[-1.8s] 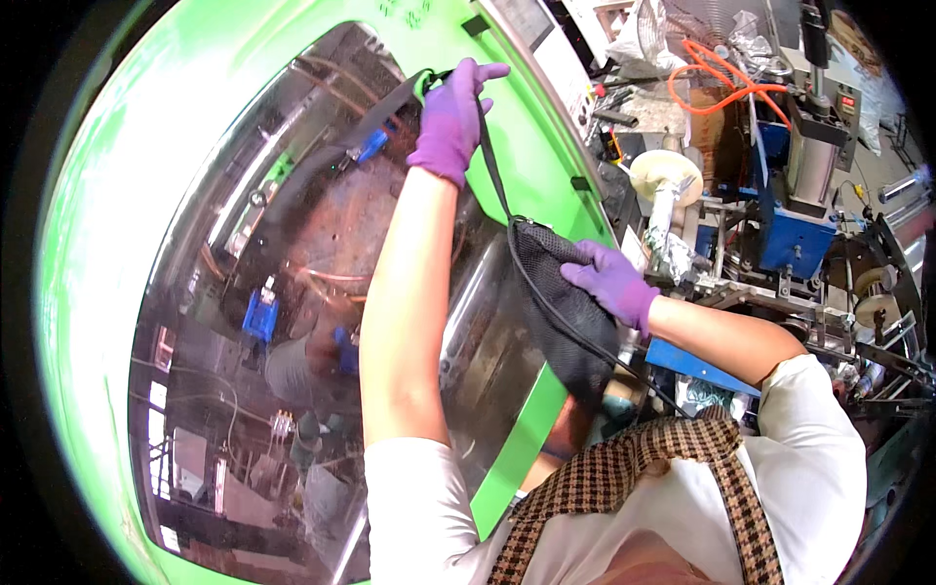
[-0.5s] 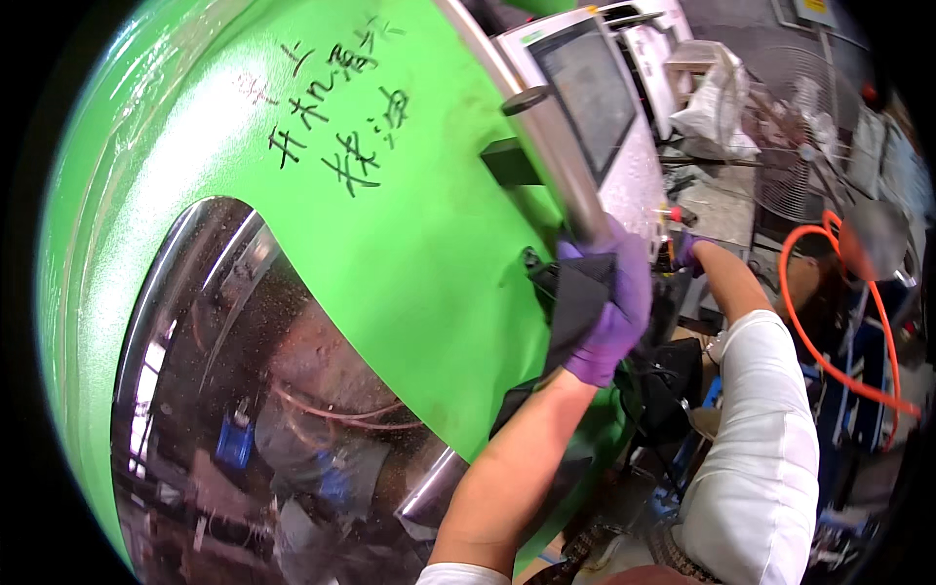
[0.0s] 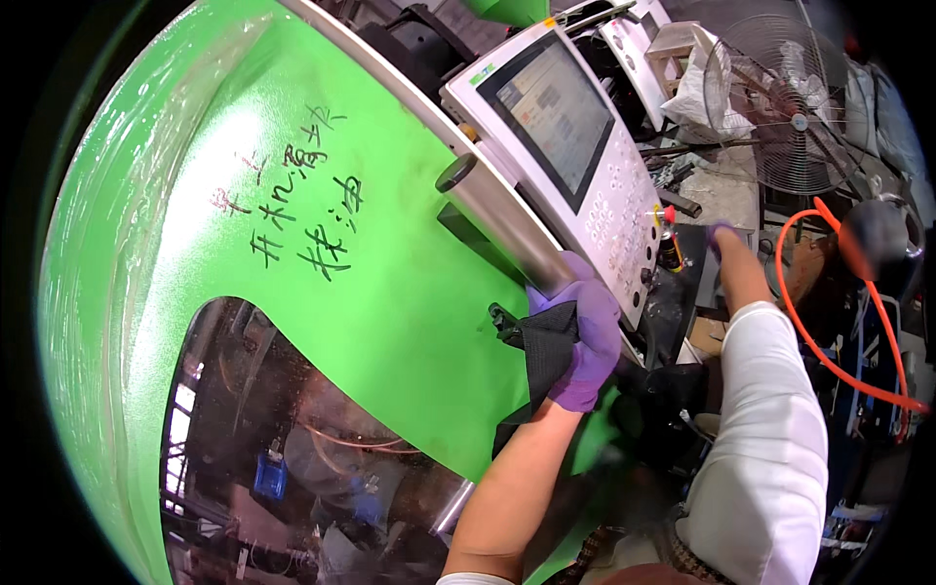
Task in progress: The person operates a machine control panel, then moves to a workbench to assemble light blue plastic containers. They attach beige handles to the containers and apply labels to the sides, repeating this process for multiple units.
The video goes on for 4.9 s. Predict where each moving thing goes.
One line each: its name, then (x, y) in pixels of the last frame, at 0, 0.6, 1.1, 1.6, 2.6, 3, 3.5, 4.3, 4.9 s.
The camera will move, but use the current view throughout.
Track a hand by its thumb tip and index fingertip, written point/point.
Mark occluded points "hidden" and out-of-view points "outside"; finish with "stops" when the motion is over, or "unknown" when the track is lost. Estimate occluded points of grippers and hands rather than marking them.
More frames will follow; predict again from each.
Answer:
black waist bag with straps: (658, 409) (661, 430) (676, 426) (644, 439) (652, 444) (646, 459) (648, 454) (656, 466) (657, 456)
black stylus pen: hidden hidden hidden hidden (666, 277) (601, 292) (562, 248) (652, 142) (690, 97)
left hand: (584, 286)/(588, 272) (584, 292)/(600, 313) (580, 276)/(597, 299) (551, 245)/(578, 260) (566, 222)/(586, 184) (576, 246)/(602, 246) (589, 229)/(591, 238) (567, 247)/(595, 220) (572, 266)/(592, 254)
right hand: (693, 249)/(691, 222) (630, 141)/(635, 140) (647, 121)/(642, 129) (723, 133)/(729, 136) (683, 339)/(677, 336) (624, 346)/(620, 336) (596, 244)/(519, 241) (623, 161)/(620, 138) (695, 66)/(674, 87)

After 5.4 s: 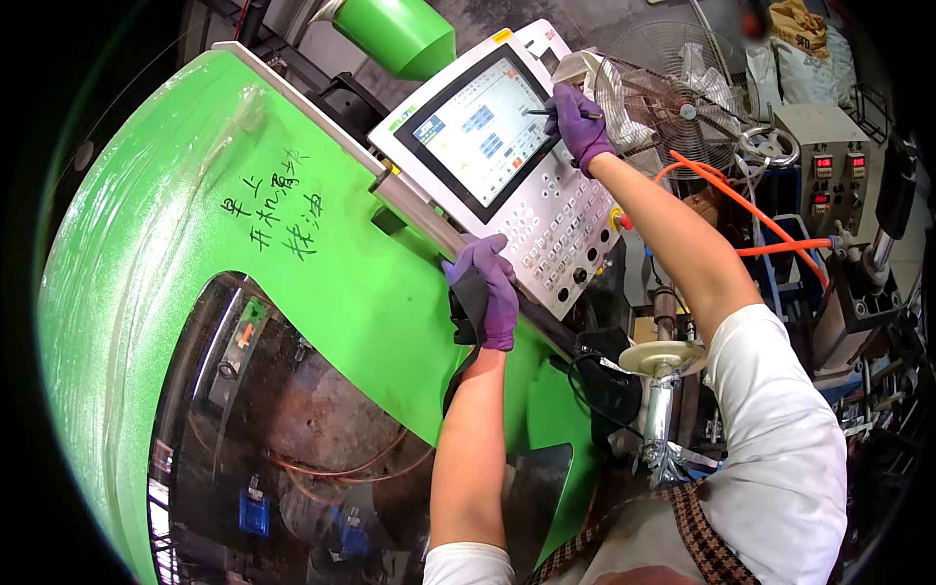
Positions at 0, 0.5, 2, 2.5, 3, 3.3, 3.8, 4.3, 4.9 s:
black stylus pen: (553, 113) (546, 129) (584, 117) (581, 115) (544, 115) (556, 158) (520, 142) (515, 145) (548, 140)
left hand: (486, 245)/(501, 246) (480, 243)/(504, 250) (483, 242)/(503, 253) (485, 243)/(503, 251) (490, 241)/(508, 249) (490, 242)/(507, 251) (490, 239)/(509, 248) (497, 239)/(510, 248) (458, 248)/(499, 244)
right hand: (556, 88)/(546, 107) (544, 101)/(534, 123) (579, 91)/(568, 105) (583, 87)/(568, 103) (538, 88)/(526, 108) (552, 128)/(541, 153) (508, 114)/(500, 135) (500, 121)/(495, 142) (542, 113)/(533, 132)

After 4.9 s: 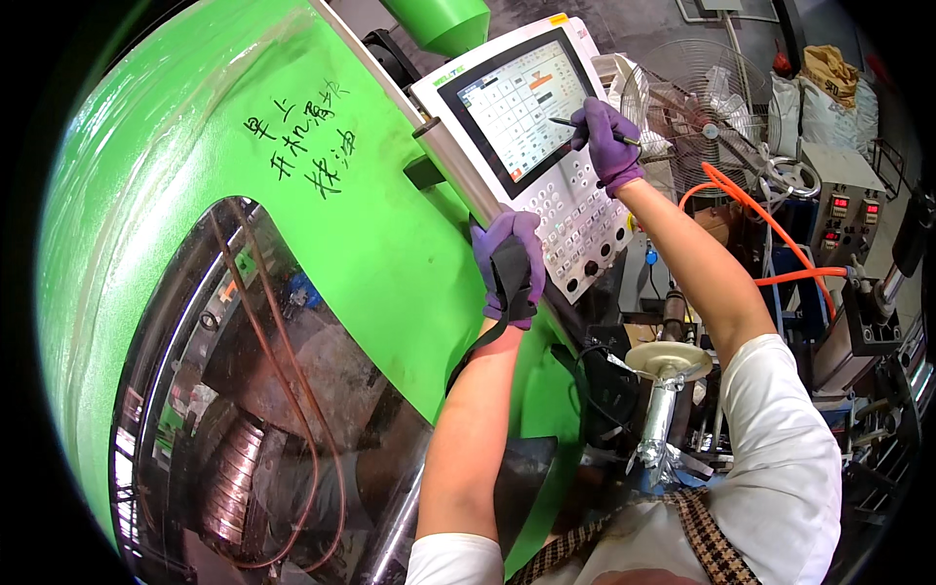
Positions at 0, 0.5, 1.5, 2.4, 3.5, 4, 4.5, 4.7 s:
black stylus pen: (588, 129) (604, 162) (615, 112) (560, 97) (582, 126) (628, 116) (639, 122) (626, 127)
left hand: (485, 218)/(526, 221) (519, 219)/(529, 221) (515, 223)/(520, 220) (515, 220)/(531, 224) stops
right hand: (588, 101)/(574, 118) (601, 135)/(590, 156) (620, 84)/(600, 98) (552, 70)/(537, 89) (580, 101)/(567, 117) (628, 88)/(607, 98) (651, 100)/(629, 110) (629, 101)/(611, 113)

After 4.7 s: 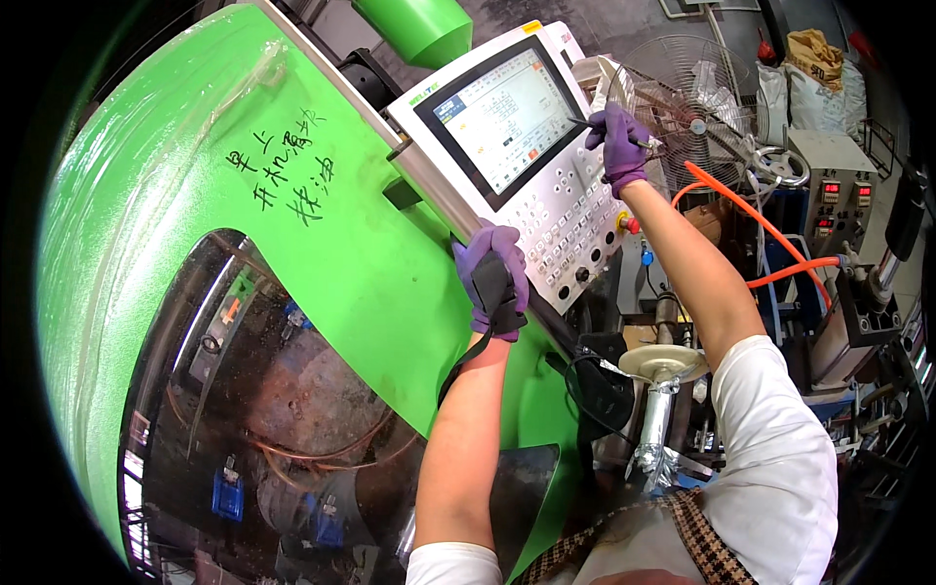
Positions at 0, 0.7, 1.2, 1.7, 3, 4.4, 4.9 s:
black waist bag with straps: (603, 392) (597, 391) (596, 387) (598, 398) (689, 574) hidden hidden
black stylus pen: (607, 132) (608, 139) (543, 187) hidden hidden hidden hidden
left hand: (492, 231)/(497, 238) (488, 232)/(504, 234) (491, 230)/(508, 233) (482, 226)/(497, 243) outside/(661, 562) outside unknown
right hand: (608, 105)/(591, 119) (597, 110)/(575, 126) (529, 170)/(524, 183) (626, 148)/(642, 134) outside unknown

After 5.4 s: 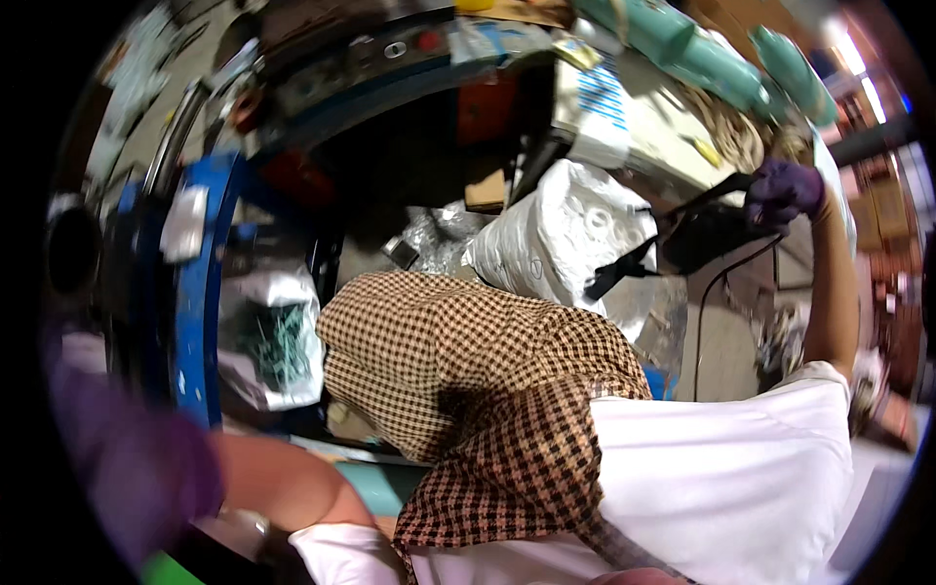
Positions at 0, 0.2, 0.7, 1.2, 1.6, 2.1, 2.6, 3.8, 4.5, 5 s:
black waist bag with straps: (709, 234) (777, 285) (824, 440) (743, 377) (719, 423) (688, 427) (707, 420) (690, 334) (679, 338) (667, 356)
right hand: (760, 203)/(754, 212) (858, 259)/(842, 280) (875, 438)/(894, 411) (816, 402)/(820, 383) (795, 389)/(805, 380) (769, 428)/(785, 422) (815, 428)/(836, 411) (717, 312)/(727, 280) (679, 332)/(682, 306) (690, 320)/(700, 290)

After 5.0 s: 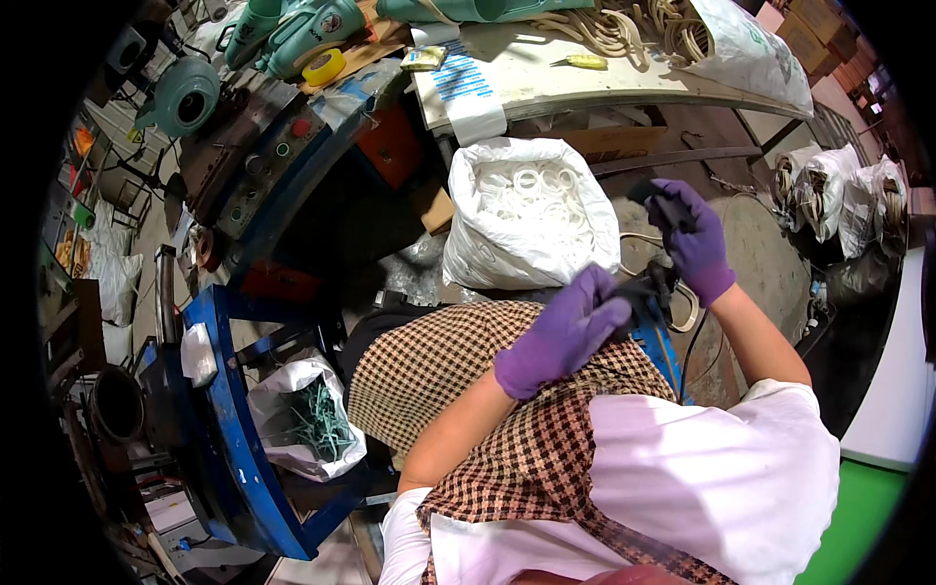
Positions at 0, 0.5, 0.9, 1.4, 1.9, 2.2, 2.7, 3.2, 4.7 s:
black waist bag with straps: (658, 271) (626, 281) (589, 294) (599, 299) (636, 305) (648, 307) hidden hidden hidden
light blue plastic container: hidden hidden hidden hidden hidden hidden (395, 531) (395, 531) (466, 569)
left hand: (623, 312)/(613, 297) (588, 314)/(595, 295) (574, 339)/(552, 319) (592, 312)/(570, 303) (625, 251)/(561, 202) (533, 245)/(530, 215) (282, 419)/(263, 393) (279, 503)/(237, 479) (463, 555)/(471, 574)
right hand: (665, 224)/(654, 188) (646, 256)/(625, 216) (615, 277)/(588, 239) (622, 296)/(585, 253) (607, 318)/(600, 296) (705, 347)/(696, 333) (526, 199)/(485, 198) (201, 328)/(177, 345) (360, 381)/(359, 394)

